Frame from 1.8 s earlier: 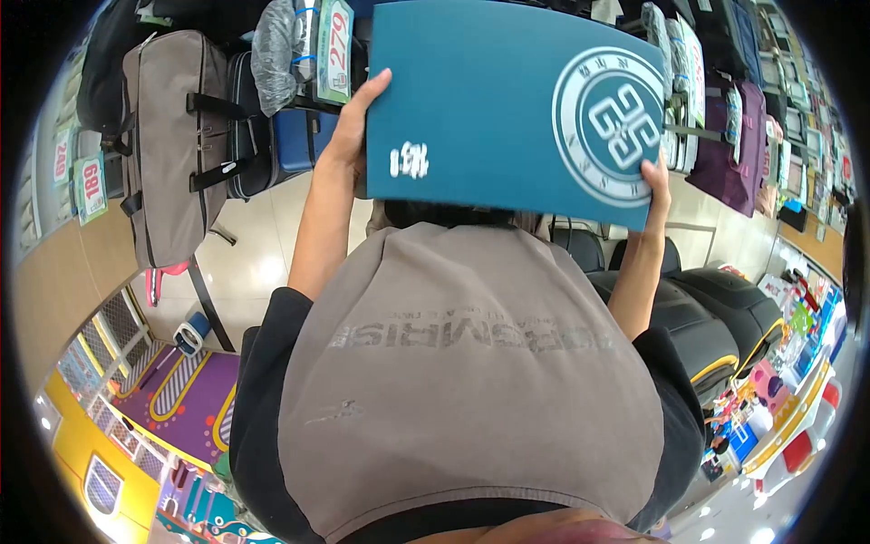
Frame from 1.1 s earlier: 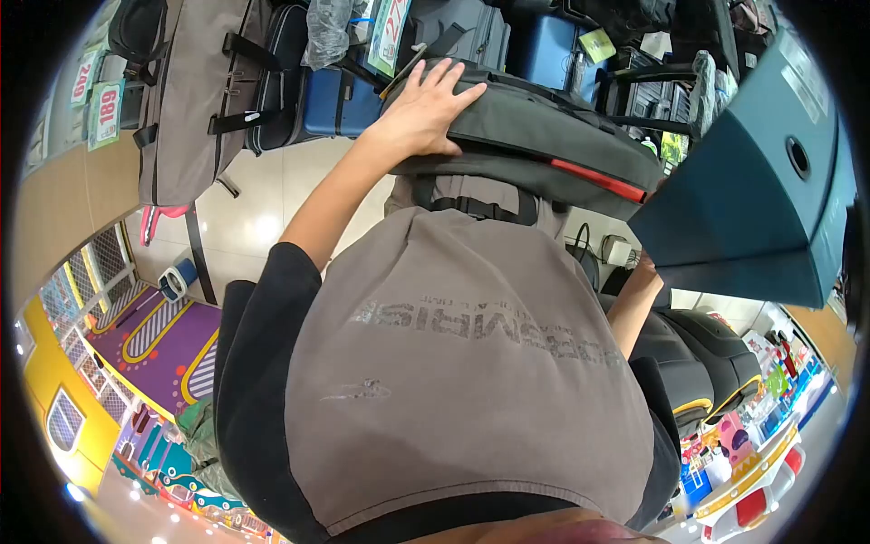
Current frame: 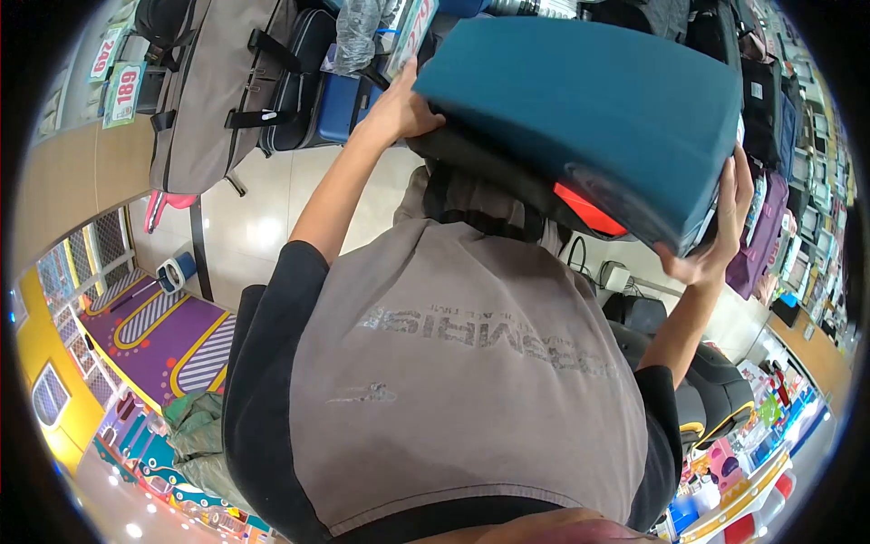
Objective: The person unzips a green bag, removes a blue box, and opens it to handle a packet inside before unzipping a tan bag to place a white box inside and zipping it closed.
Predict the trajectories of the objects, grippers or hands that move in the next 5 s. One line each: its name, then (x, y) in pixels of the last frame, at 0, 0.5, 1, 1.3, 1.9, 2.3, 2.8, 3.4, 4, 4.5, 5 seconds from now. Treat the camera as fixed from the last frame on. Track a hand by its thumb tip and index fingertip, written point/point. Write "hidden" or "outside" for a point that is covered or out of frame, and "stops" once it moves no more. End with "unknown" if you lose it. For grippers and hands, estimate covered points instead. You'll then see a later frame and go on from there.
teal blue shoebox: (591, 122) (549, 152) (495, 127) (507, 151) (507, 151) (507, 151) (507, 151) (507, 151) (507, 151) (507, 151) hidden
dark green duffel bag: (510, 170) (420, 102) (537, 143) (551, 152) (542, 162) (553, 167) (554, 168) (583, 182) (588, 178) (592, 179) (619, 184)
left hand: (439, 110)/(445, 62) (395, 127)/(422, 72) (408, 110)/(455, 59) (413, 91)/(418, 65) (431, 107)/(413, 106) (460, 118)/(451, 100) (672, 244)/(674, 228) (673, 245)/(672, 234) (677, 240)/(668, 231) (669, 227)/(653, 223) (569, 162)/(549, 176)
right hand: (665, 235)/(721, 150) (642, 258)/(626, 150) (501, 166)/(498, 107) (668, 197)/(678, 191) (655, 216)/(650, 205) (674, 230)/(668, 246) (678, 236)/(675, 248) (670, 248)/(685, 227) (669, 233)/(675, 228) (674, 233)/(682, 226) (686, 225)/(691, 215)

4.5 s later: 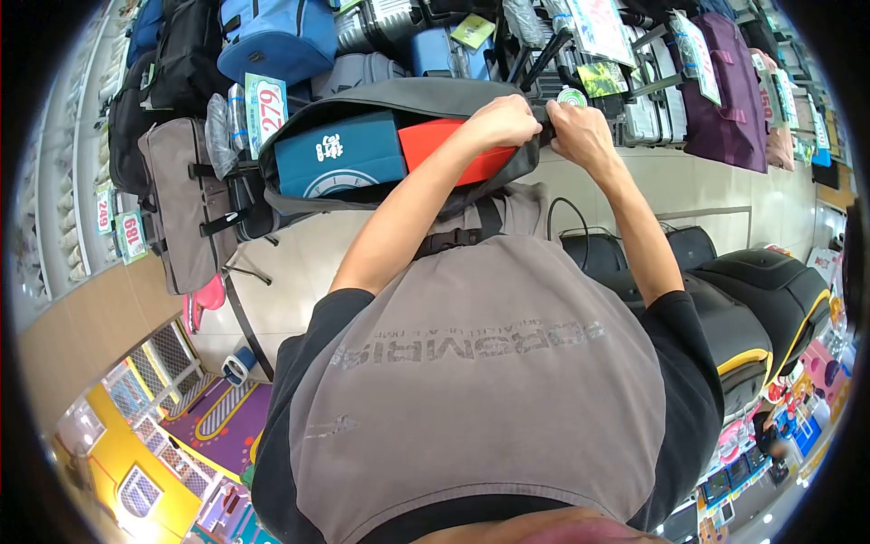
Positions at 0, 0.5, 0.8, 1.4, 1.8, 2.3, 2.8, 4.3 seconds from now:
dark green duffel bag: (405, 141) (429, 132) (413, 137) (415, 142) (411, 153) (389, 128) (389, 111) outside
left hand: (537, 128)/(518, 137) (357, 145)/(346, 167) (267, 174)/(267, 193) (277, 176)/(282, 183) (341, 219)/(346, 201) (349, 169)/(362, 164) (338, 144)/(348, 143) (368, 299)/(366, 298)
right hand: (562, 132)/(562, 119) (581, 115)/(579, 102) (576, 115)/(576, 104) (559, 124)/(562, 100) (409, 94)/(444, 73) (369, 144)/(351, 76) (384, 129)/(351, 57) (322, 3)/outside

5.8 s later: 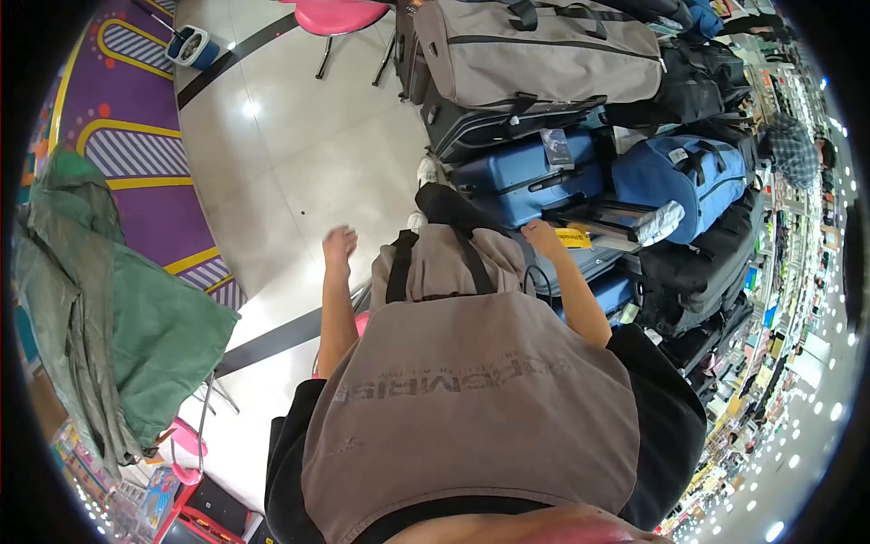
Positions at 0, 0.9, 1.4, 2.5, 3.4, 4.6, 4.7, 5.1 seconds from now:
tan duffel bag: (537, 52) (537, 52) (537, 52) (537, 52) (544, 47) (533, 46) (533, 42) (523, 30)
right hand: (522, 228)/(527, 231) (497, 132)/(492, 138) (486, 213)/(481, 220) (423, 184)/(421, 193) (665, 51)/(669, 55) (613, 60)/(617, 56) (608, 58)/(612, 54) (595, 39)/(599, 41)

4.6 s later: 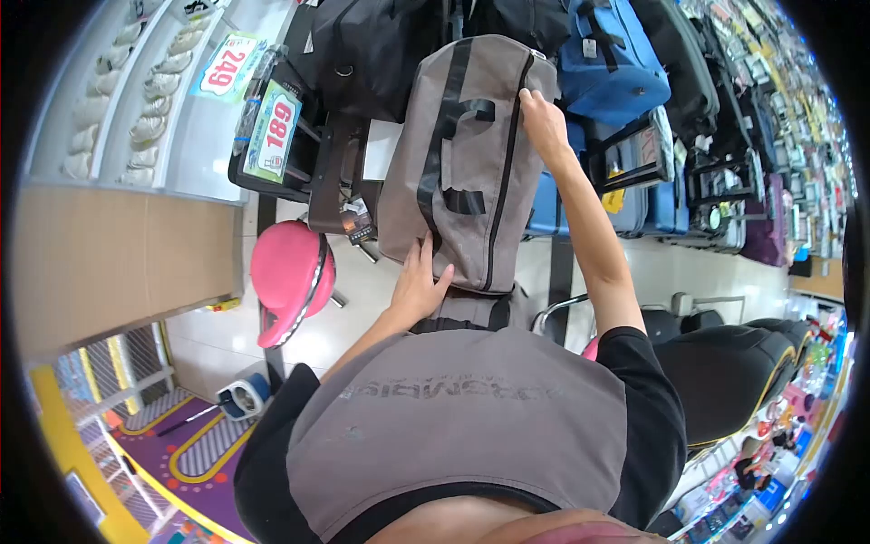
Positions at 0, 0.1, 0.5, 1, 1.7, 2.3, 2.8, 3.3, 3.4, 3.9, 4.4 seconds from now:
tan duffel bag: (469, 163) (465, 162) (453, 169) (458, 183) (473, 172) (482, 151) (481, 140) (464, 144) (456, 144) (463, 103) (463, 103)
white and red Bull Shoes box: hidden hidden hidden hidden hidden hidden (468, 138) (468, 138) (468, 138) (457, 145) (487, 157)
left hand: (450, 269)/(424, 232) (448, 269)/(422, 231) (441, 275)/(411, 228) (471, 177)/(473, 147) (517, 108)/(497, 107) (499, 51)/(483, 52) (507, 172)/(475, 132) (375, 121)/(368, 125) (386, 118)/(379, 108) (428, 140)/(410, 146) unknown
right hand: (529, 107)/(527, 100) (524, 109)/(521, 101) (505, 114)/(509, 112) (507, 122)/(509, 119) (521, 145)/(519, 135) (511, 288)/(517, 278) (516, 211)/(517, 204) (540, 182)/(548, 191) (540, 169)/(546, 172) (493, 156)/(486, 164) unknown

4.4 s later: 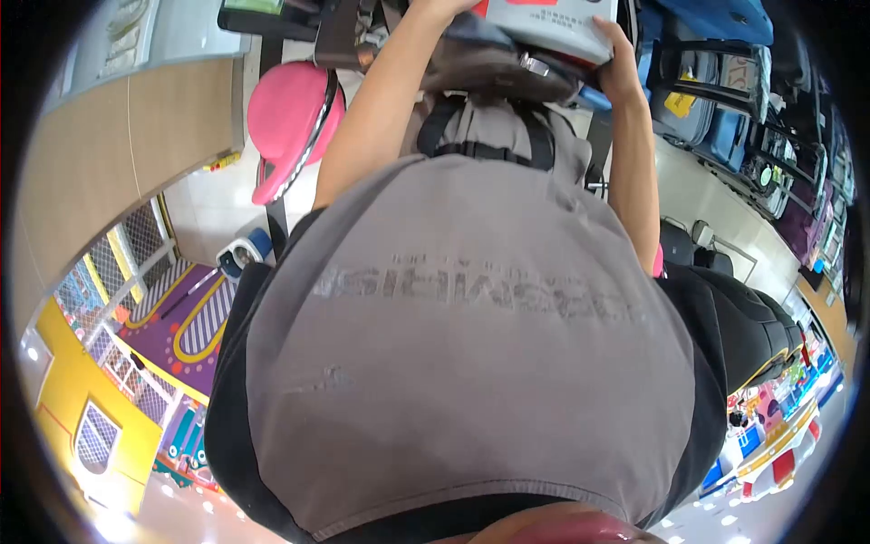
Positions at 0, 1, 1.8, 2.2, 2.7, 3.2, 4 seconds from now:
white and red Bull Shoes box: outside (655, 57) outside outside outside outside (541, 21)

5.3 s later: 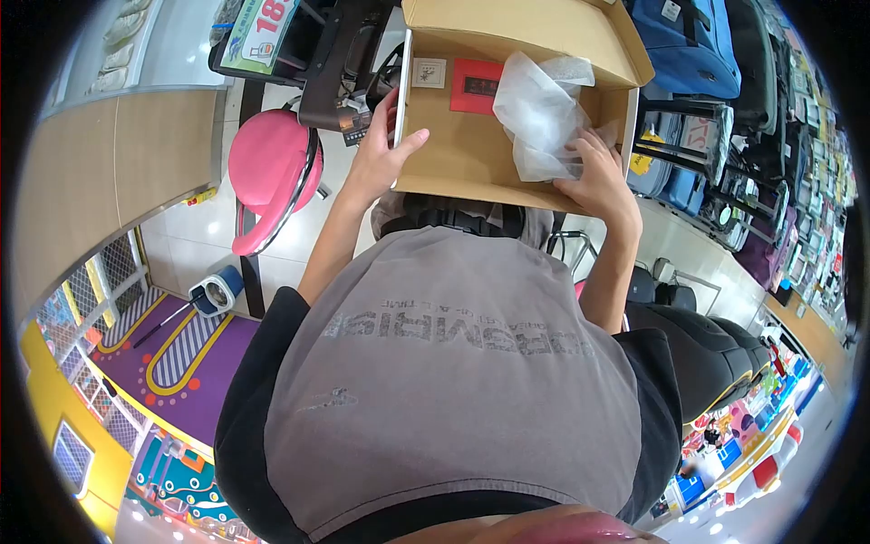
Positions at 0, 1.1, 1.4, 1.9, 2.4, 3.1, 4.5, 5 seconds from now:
tan duffel bag: (524, 16) (524, 16) (524, 16) (524, 16) (524, 16) (501, 82) (504, 46) (506, 79)
white and red Bull Shoes box: (517, 122) (513, 124) (512, 123) (528, 143) (524, 139) (692, 192) (530, 161) (563, 125)
white tissue packet: (544, 116) (556, 143) (556, 143) hidden hidden hidden hidden hidden
left hand: (429, 133)/(400, 91) (432, 140)/(417, 107) (429, 124)/(417, 104) (395, 140)/(402, 112) (431, 134)/(424, 106) (502, 90)/(500, 60) (446, 43)/(436, 29) (504, 60)/(495, 53)
right hand: (561, 184)/(573, 143) (635, 60)/(624, 57) (623, 68)/(617, 60) (656, 152)/(638, 126) (608, 168)/(606, 145) (643, 217)/(609, 177) (631, 225)/(601, 204) (595, 185)/(571, 161)

